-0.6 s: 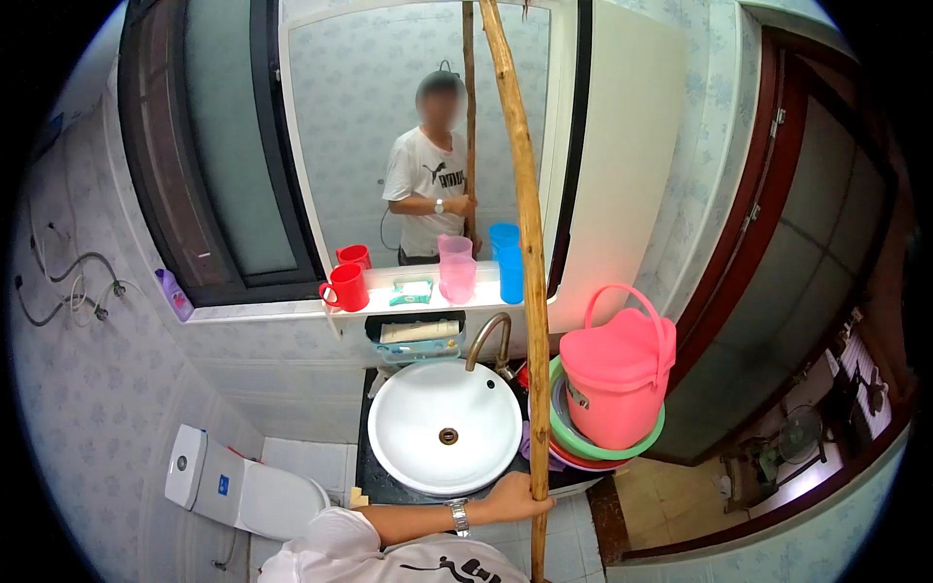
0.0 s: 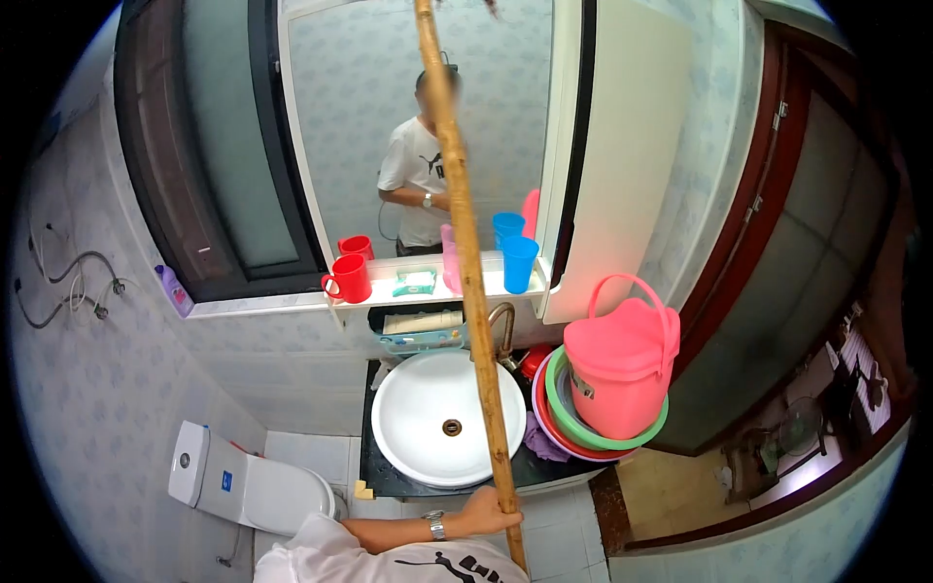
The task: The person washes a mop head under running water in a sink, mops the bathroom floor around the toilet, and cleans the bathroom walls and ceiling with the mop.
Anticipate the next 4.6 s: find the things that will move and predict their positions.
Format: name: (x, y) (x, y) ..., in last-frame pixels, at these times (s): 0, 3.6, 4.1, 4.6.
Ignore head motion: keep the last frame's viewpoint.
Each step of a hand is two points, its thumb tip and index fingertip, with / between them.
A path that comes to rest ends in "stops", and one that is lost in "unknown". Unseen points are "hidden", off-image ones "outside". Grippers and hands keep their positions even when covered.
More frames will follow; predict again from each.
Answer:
wooden-handled mop: (465, 233) hidden hidden (618, 308)

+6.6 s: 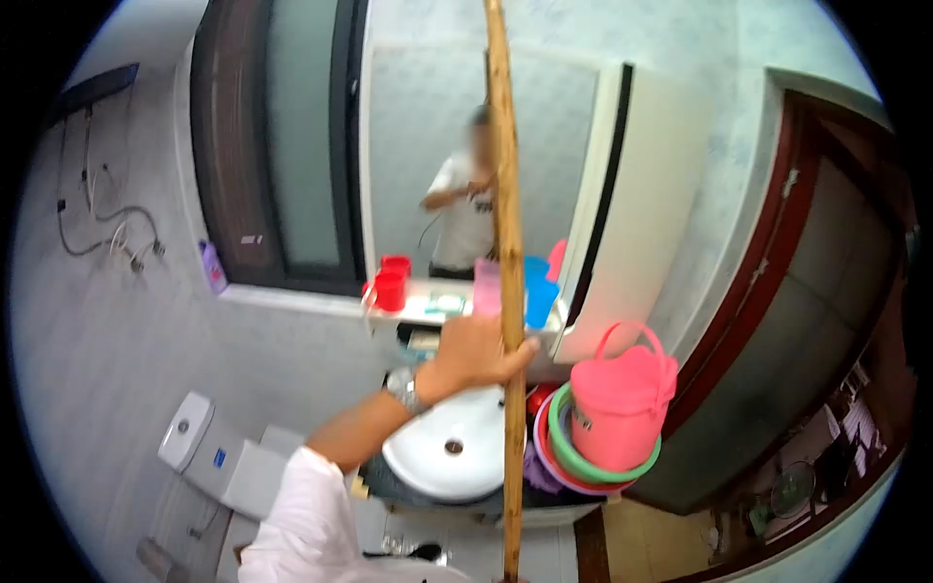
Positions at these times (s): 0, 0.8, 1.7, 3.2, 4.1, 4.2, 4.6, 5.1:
wooden-handled mop: (552, 194) (494, 253) (493, 263) hidden (392, 77) (430, 98) (491, 141) (553, 194)

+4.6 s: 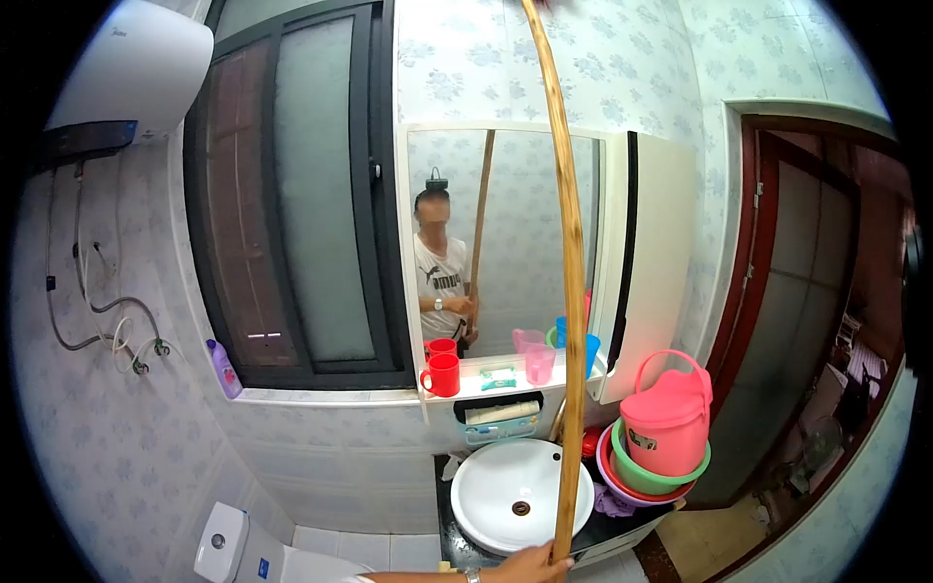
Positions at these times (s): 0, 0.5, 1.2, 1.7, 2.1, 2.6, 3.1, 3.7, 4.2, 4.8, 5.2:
wooden-handled mop: (560, 223) (599, 260) (650, 175) (688, 206) (684, 267) (734, 261) (742, 222) (705, 302) (672, 325) (622, 333) (635, 338)

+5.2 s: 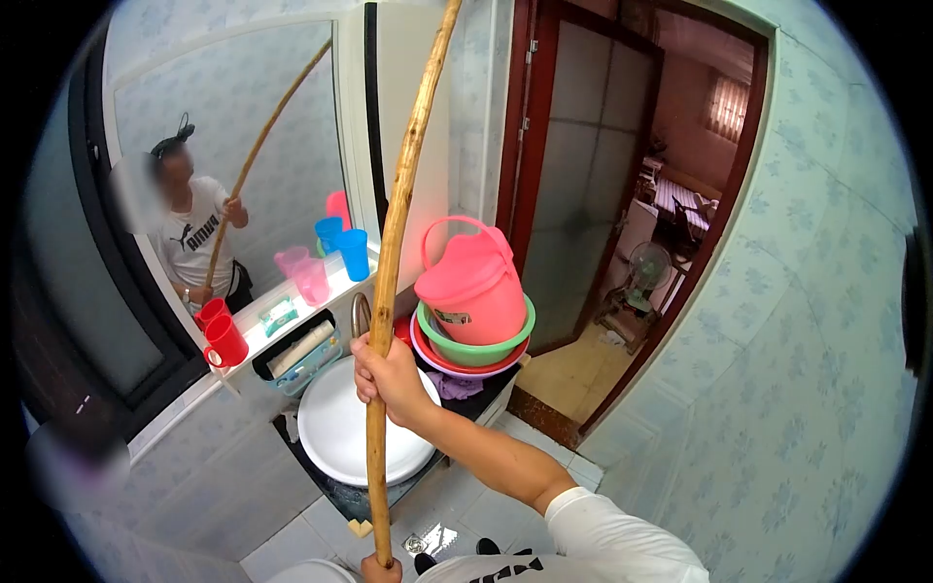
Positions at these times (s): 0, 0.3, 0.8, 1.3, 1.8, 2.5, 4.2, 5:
wooden-handled mop: (397, 219) (416, 198) (490, 225) (524, 246) (572, 279) (412, 237) hidden hidden
right hand: (355, 344)/(362, 349) (367, 346)/(378, 335) (394, 404)/(396, 397) unknown

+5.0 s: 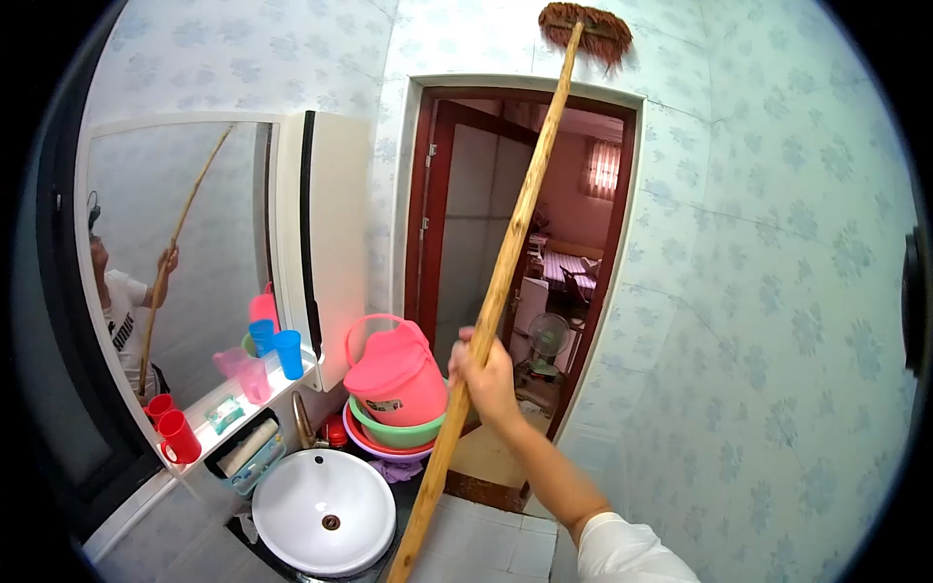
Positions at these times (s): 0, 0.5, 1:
wooden-handled mop: hidden (549, 217) (620, 170)

